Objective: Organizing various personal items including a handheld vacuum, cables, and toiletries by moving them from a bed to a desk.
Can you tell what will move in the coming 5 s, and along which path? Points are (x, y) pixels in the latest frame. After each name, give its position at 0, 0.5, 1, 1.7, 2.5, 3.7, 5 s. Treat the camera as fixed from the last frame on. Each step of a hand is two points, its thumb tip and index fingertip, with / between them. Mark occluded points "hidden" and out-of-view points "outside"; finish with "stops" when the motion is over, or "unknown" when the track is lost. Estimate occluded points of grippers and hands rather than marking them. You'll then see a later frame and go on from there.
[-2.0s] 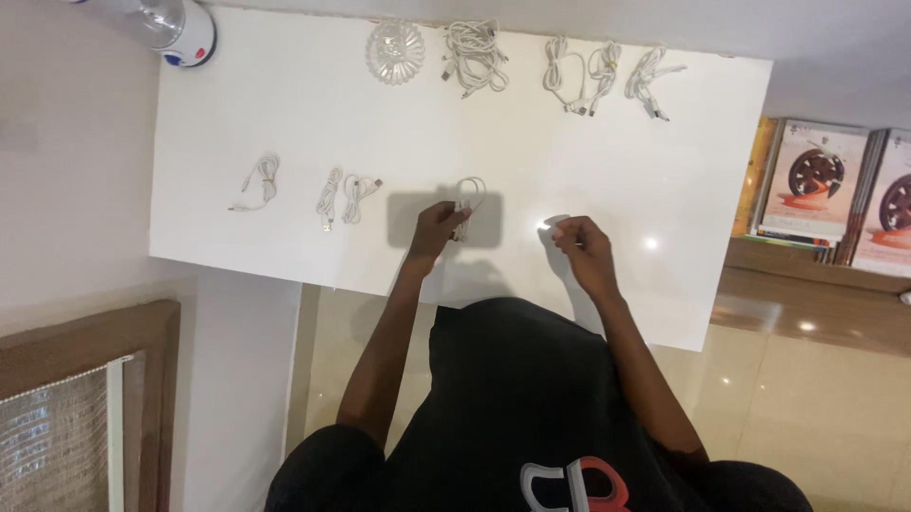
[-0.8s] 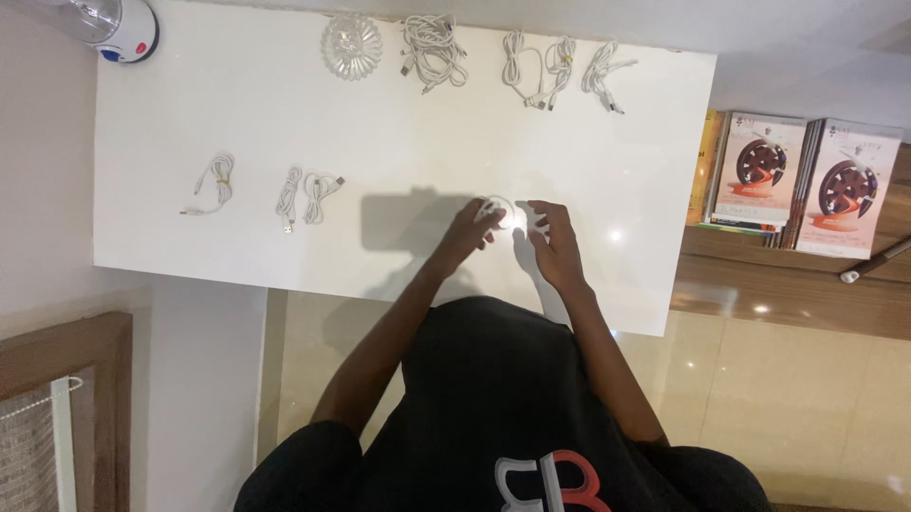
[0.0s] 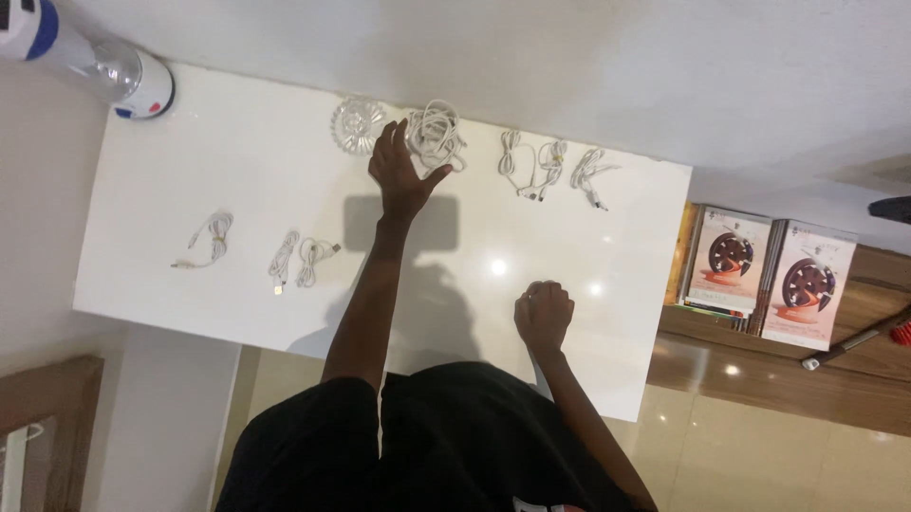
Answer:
knotted white USB cable: (313, 260) (313, 260) (387, 249) (595, 243) (616, 173) (626, 176) (623, 179)
left hand: (451, 167)/(402, 122) (323, 289)/(262, 253) (392, 262)/(380, 258) (522, 307)/(521, 268) (509, 298)/(497, 250) stops
right hand: (526, 299)/(530, 291) (521, 292)/(526, 289) (513, 290)/(511, 292) (599, 252)/(609, 255) (611, 184)/(623, 183) (561, 165)/(601, 151) (583, 174)/(601, 169)

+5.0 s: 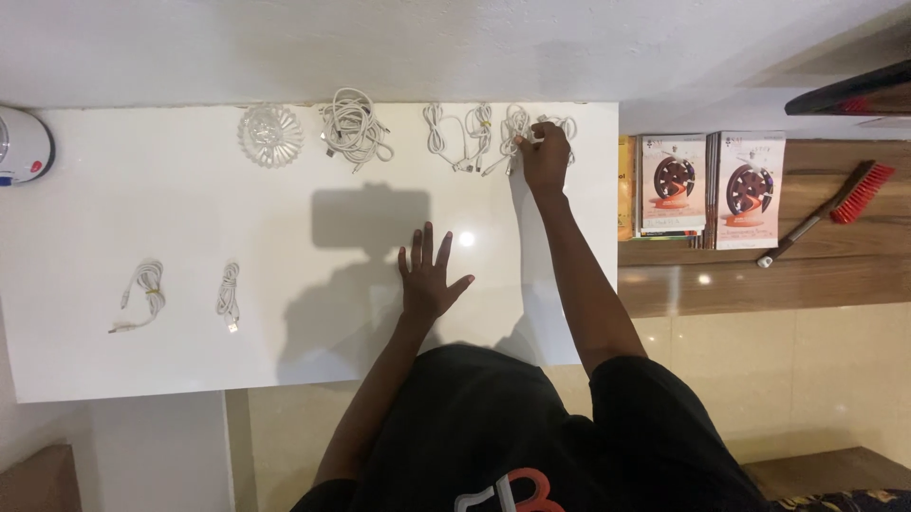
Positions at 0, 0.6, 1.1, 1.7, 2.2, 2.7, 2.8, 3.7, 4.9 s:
slim bundled white USB cable: (228, 294) (228, 294) (228, 294) (228, 294) (228, 294) (228, 294) (228, 294) (527, 271) (569, 134)
left hand: (472, 279)/(448, 235) (473, 279)/(449, 235) (473, 278)/(449, 234) (472, 280)/(448, 234) (472, 279)/(447, 234) (334, 285)/(302, 277) (284, 315)/(235, 308) (518, 286)/(515, 262) (477, 310)/(470, 269)
right hand: (516, 137)/(534, 129) (551, 148)/(565, 147) (514, 142)/(535, 124) (554, 136)/(570, 116) (536, 149)/(552, 137) (556, 206)/(563, 202) (544, 227)/(551, 219) (526, 265)/(520, 265) (486, 146)/(486, 135)

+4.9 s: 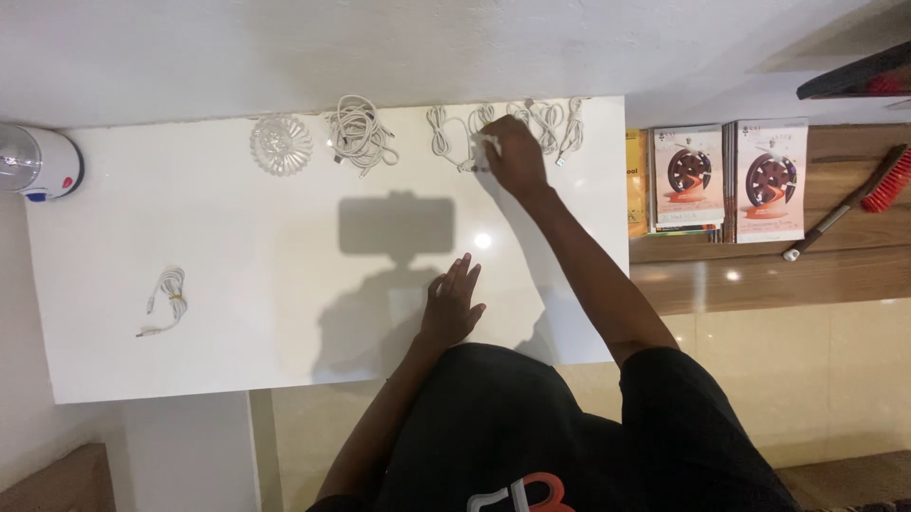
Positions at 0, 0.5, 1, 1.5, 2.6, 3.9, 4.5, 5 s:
slim bundled white USB cable: (572, 129) (572, 129) (572, 129) (572, 129) (572, 129) (574, 118) (555, 130) (553, 135)
right hand: (486, 144)/(486, 133) (429, 157)/(429, 127) (479, 137)/(487, 113) (474, 140)/(476, 123) (499, 143)/(507, 126) (547, 133)/(563, 117) (552, 135)/(563, 121) (551, 153)/(566, 142)

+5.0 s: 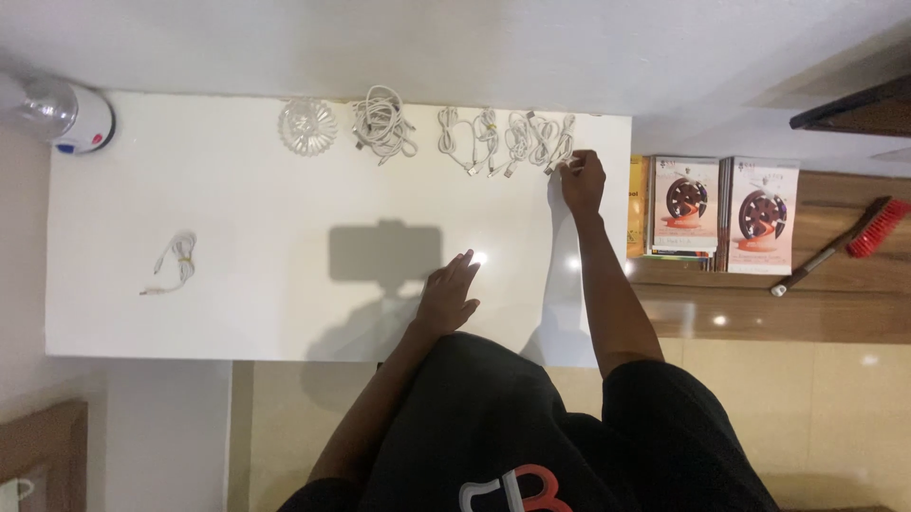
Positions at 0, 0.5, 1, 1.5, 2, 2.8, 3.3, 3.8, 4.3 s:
white cable with yellow tie: (178, 260) (178, 260) (178, 240) (430, 267) (428, 260) (434, 264) (546, 269) (554, 271) (555, 276)
left hand: (477, 302)/(475, 262) (266, 317)/(228, 298) (205, 244)/(172, 242) (432, 275)/(419, 262) (434, 264)/(420, 256) (436, 268)/(422, 261) (541, 269)/(554, 266) (545, 273)/(552, 265) (547, 280)/(549, 281)
right hand: (559, 163)/(573, 154) (509, 267)/(511, 264) (508, 264)/(517, 265) (529, 242)/(537, 250) (561, 160)/(577, 161) (554, 207)/(564, 201) (550, 287)/(547, 274) (557, 291)/(567, 267) (552, 298)/(561, 273)

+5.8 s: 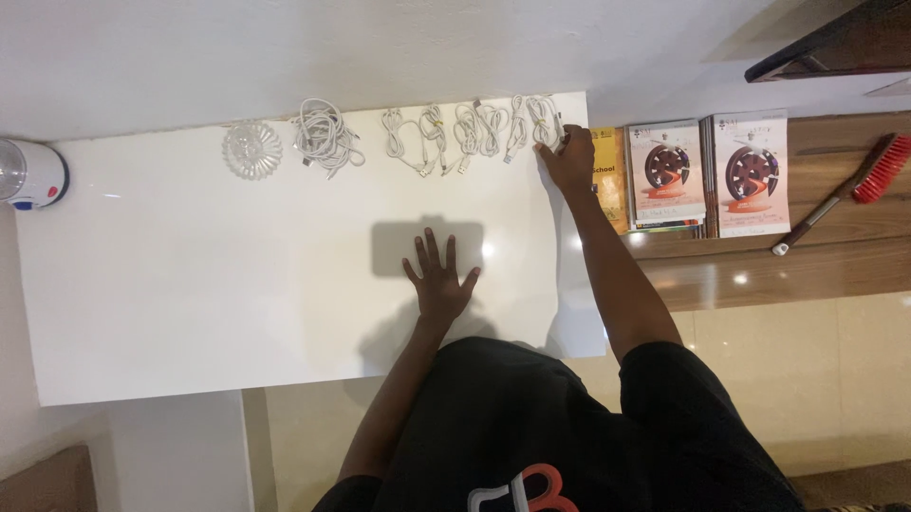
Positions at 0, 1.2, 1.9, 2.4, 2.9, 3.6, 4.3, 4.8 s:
left hand: (477, 270)/(451, 234) (475, 320)/(509, 339) (545, 329)/(562, 295) outside outside outside outside outside
right hand: (537, 146)/(564, 130) (476, 377)/(518, 334) (536, 481)/(555, 488) outside outside outside outside outside

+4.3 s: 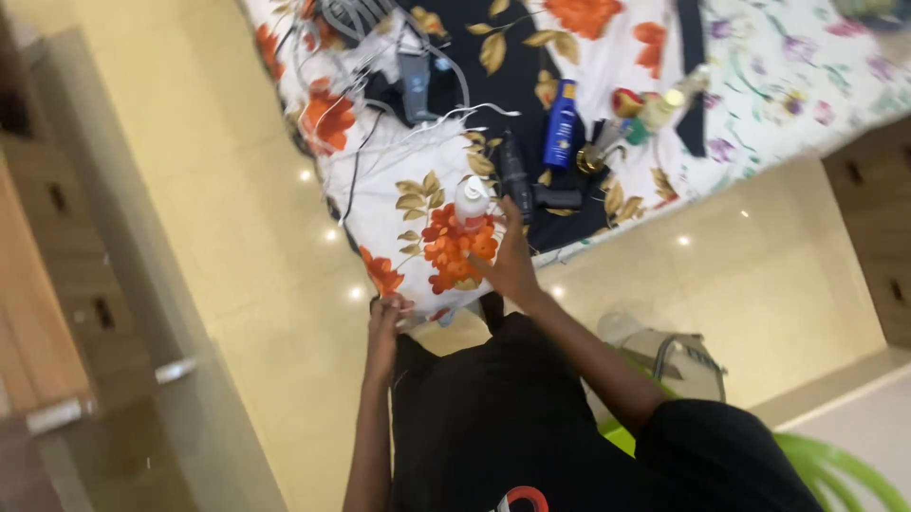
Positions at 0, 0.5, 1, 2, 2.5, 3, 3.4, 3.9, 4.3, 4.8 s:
pink pump bottle: (473, 205) (452, 225) (429, 314) (372, 410) (291, 473) outside outside outside outside outside
left hand: (393, 302)/(401, 298) (445, 317)/(433, 312) (470, 312)/(440, 299) (364, 436)/(342, 437) outside outside outside outside outside outside
right hand: (466, 255)/(508, 199) (446, 249)/(442, 202) (479, 255)/(482, 204) (513, 226)/(516, 198) (420, 326)/(415, 311) (281, 394)/(274, 398) outside outside outside outside

